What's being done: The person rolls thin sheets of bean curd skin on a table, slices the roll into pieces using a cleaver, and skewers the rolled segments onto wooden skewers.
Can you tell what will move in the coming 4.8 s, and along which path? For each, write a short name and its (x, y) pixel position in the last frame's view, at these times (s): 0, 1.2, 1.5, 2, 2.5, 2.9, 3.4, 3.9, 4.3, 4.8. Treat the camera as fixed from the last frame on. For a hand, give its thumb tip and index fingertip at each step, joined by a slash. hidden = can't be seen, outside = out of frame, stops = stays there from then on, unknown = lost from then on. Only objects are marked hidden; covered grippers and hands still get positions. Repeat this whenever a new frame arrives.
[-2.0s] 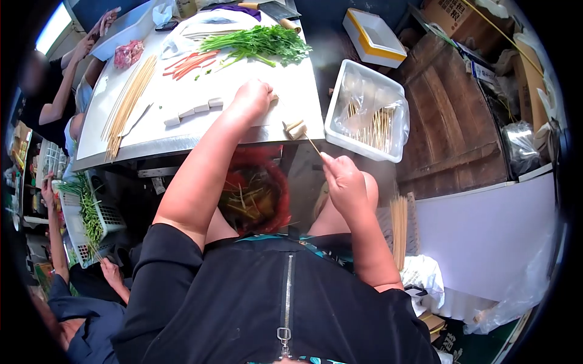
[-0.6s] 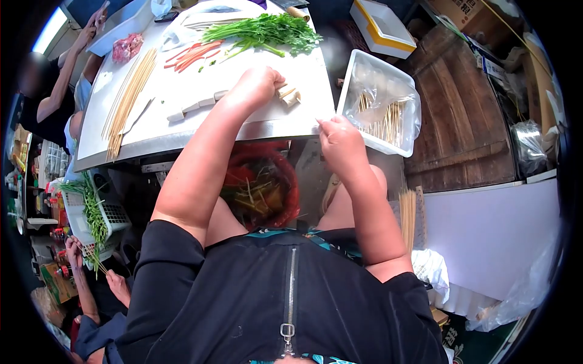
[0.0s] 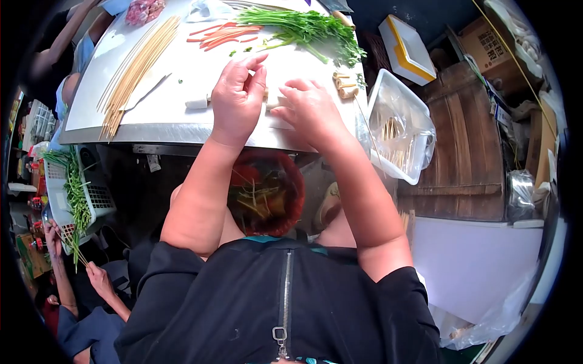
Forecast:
bean curd skin roll: (276, 103) (299, 129) (301, 128) (298, 126) (298, 133) (305, 130) (305, 140) (305, 122) (296, 102) (306, 98)
left hand: (264, 70)/(265, 54) (289, 134)/(290, 126) (293, 133)/(286, 128) (295, 129)/(290, 120) (296, 141)/(292, 130) (299, 131)/(291, 124) (296, 140)/(293, 132) (299, 124)/(295, 113) (292, 113)/(295, 95) (305, 104)/(303, 99)
right hand: (282, 108)/(286, 93) (303, 138)/(303, 119) (306, 143)/(306, 130) (304, 133)/(305, 125) (306, 143)/(307, 134) (315, 140)/(317, 131) (306, 147)/(309, 136) (308, 129)/(310, 115) (303, 117)/(301, 101) (319, 109)/(317, 90)

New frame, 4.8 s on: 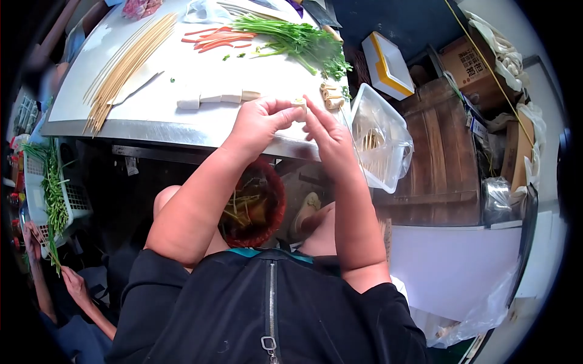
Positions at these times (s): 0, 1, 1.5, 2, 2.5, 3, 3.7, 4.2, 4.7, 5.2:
wooden skewer with bean curd rolls: (346, 121) (321, 163) (321, 160) (315, 142) (330, 196) (302, 205) (326, 245) (312, 224) (298, 204) (304, 233)
bean curd skin roll: (330, 88) (301, 141) (299, 139) (289, 117) (304, 144) (274, 130) (307, 190) (274, 158) (248, 156) (267, 160)
bean curd skin roll: (299, 106) (287, 108) (288, 109) (286, 109) (315, 144) (304, 136) (330, 193) (285, 165) (252, 164) (275, 170)
wooden skewer: hidden hidden hidden hidden hidden hidden hidden (326, 215) (311, 233) (306, 210)
left hand: (298, 111)/(295, 107) (288, 109)/(285, 101) (287, 111)/(286, 102) (285, 108)/(285, 96) (321, 137)/(320, 131) (313, 134)/(313, 128) (338, 210)/(342, 186) (306, 178)/(306, 151) (269, 169)/(272, 147) (308, 201)/(298, 157)
right hand: (310, 117)/(308, 99) (336, 191)/(335, 181) (335, 186)/(333, 178) (326, 165)/(327, 158) (339, 217)/(340, 209) (381, 227)/(383, 222) (371, 258)/(372, 257) (350, 258)/(350, 245) (333, 256)/(332, 243) (343, 265)/(341, 253)

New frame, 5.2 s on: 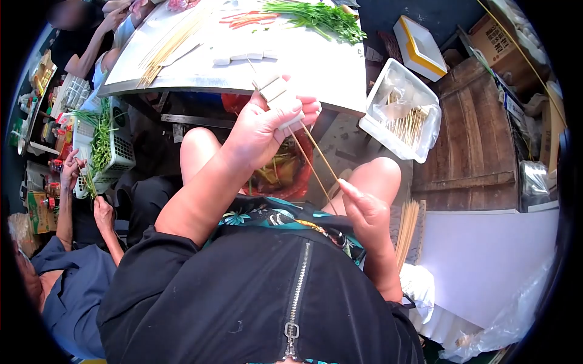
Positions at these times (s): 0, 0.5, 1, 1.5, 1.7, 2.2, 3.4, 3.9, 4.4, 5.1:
wooden skewer with bean curd rolls: (297, 144) (297, 143) (304, 161) (313, 175) (315, 178) (340, 179) hidden hidden hidden hidden
bean curd skin roll: (274, 90) (281, 90) (288, 112) (298, 122) (302, 126) (339, 144) hidden hidden hidden hidden
bean curd skin roll: (267, 80) (273, 78) (275, 94) (287, 103) (291, 107) (332, 126) hidden hidden hidden hidden
wooden skewer: (305, 130) (308, 131) (315, 147) (327, 161) (329, 164) (354, 174) hidden hidden hidden hidden
bean curd skin roll: (271, 55) (271, 55) (271, 55) (271, 55) (271, 55) (271, 55) (271, 55) (271, 55) (258, 56) (296, 65)
left hand: (294, 103)/(290, 76) (271, 65)/(286, 61) (284, 89)/(301, 76) (296, 100)/(317, 85) (302, 104)/(323, 89) (343, 124)/(356, 115) (405, 112)/(411, 93) (362, 86)/(373, 69) (238, 31)/(235, 17) (290, 63)/(294, 55)
right hand: (346, 200)/(341, 181) (339, 199)/(336, 179) (336, 205)/(334, 186) (340, 205)/(337, 185) (339, 203)/(338, 183) (348, 195)/(350, 176) (422, 126)/(420, 123) (426, 112)/(427, 108) (271, 50)/(272, 45) (306, 74)/(302, 68)

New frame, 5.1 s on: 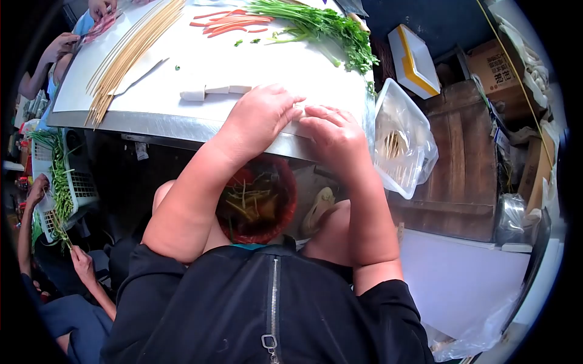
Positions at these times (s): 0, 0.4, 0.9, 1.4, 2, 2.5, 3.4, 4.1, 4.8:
bean curd skin roll: (300, 111) (304, 128) (301, 128) (295, 129) (297, 110) (297, 92) (295, 121) (296, 131) (297, 127)
left hand: (294, 111)/(300, 98) (298, 133)/(297, 126) (300, 131)/(297, 120) (295, 136)/(293, 122) (298, 113)/(296, 103) (284, 96)/(296, 76) (296, 129)/(299, 116) (300, 134)/(296, 124) (296, 130)/(291, 122)
right hand: (312, 127)/(309, 118) (307, 139)/(311, 122) (307, 132)/(307, 123) (309, 136)/(310, 130) (308, 118)/(309, 106) (307, 97)/(304, 84) (378, 261)/(379, 262) (390, 260)/(390, 259) (332, 214)/(333, 198)

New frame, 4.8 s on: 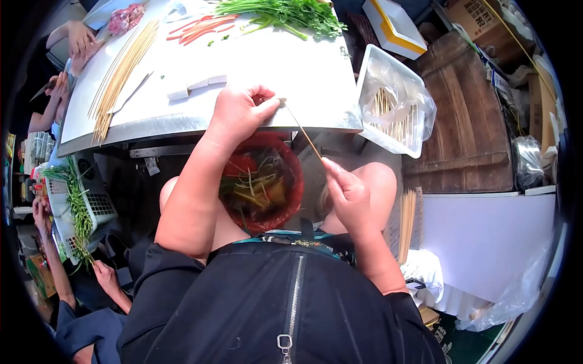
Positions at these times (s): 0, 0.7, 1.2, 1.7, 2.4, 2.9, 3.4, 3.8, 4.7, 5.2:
bean curd skin roll: (277, 101) (279, 104) (310, 67) stops
wooden skewer: (308, 138) (300, 131) (327, 80) (332, 84) stops
bean curd skin roll: (217, 80) (217, 80) (217, 80) (208, 82) (253, 95) (258, 106) (264, 96) (256, 103) (251, 79) (262, 72)
left hand: (274, 102)/(269, 97) (274, 106)/(270, 99) (258, 71)/(251, 56) (166, 51)/(161, 40) (248, 88)/(248, 79) (252, 109)/(249, 102) (253, 100)/(247, 96) (254, 105)/(248, 98) (238, 78)/(236, 63) (253, 75)/(257, 76)
right hand: (329, 177)/(325, 160) (318, 162)/(313, 142) (331, 92)/(329, 83) (216, 76)/(214, 68) (260, 98)/(255, 92) (264, 109)/(264, 101) (260, 100)/(264, 92) (265, 106)/(265, 100) (257, 83)/(252, 74) (276, 81)/(279, 68)

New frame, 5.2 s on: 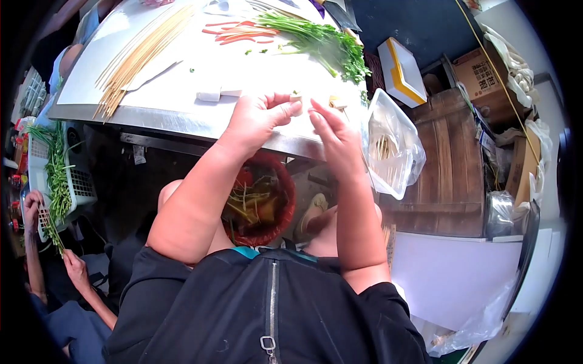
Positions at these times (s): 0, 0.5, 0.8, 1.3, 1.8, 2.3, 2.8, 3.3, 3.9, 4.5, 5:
bean curd skin roll: (338, 102) (313, 135) (305, 145) (304, 144) (293, 109) (332, 101) stops
wooden skewer: (350, 123) (328, 152) (318, 156) (317, 157) (310, 127) (348, 126) stops
bean curd skin roll: (295, 98) (283, 103) (282, 104) (282, 104) (284, 104) (326, 96) stops
bean curd skin roll: (230, 93) (230, 93) (230, 93) (230, 93) (230, 93) (229, 91) (287, 95) (290, 118) (282, 123) (281, 131) (295, 122)
left hand: (297, 104)/(296, 104) (283, 105)/(280, 98) (285, 105)/(279, 98) (284, 108)/(280, 99) (277, 100)/(280, 95) (195, 46)/(194, 29) (245, 63)/(252, 52) (281, 121)/(281, 114) (281, 131)/(278, 124) (280, 135)/(283, 124) (281, 122)/(281, 112)
right hand: (313, 115)/(315, 102) (339, 169)/(338, 159) (331, 179)/(330, 170) (329, 180)/(328, 170) (330, 139)/(328, 132) (236, 93)/(237, 79) (289, 106)/(293, 93) (295, 129)/(295, 111) (294, 130)/(294, 124) (293, 136)/(293, 130) (296, 127)/(298, 116)

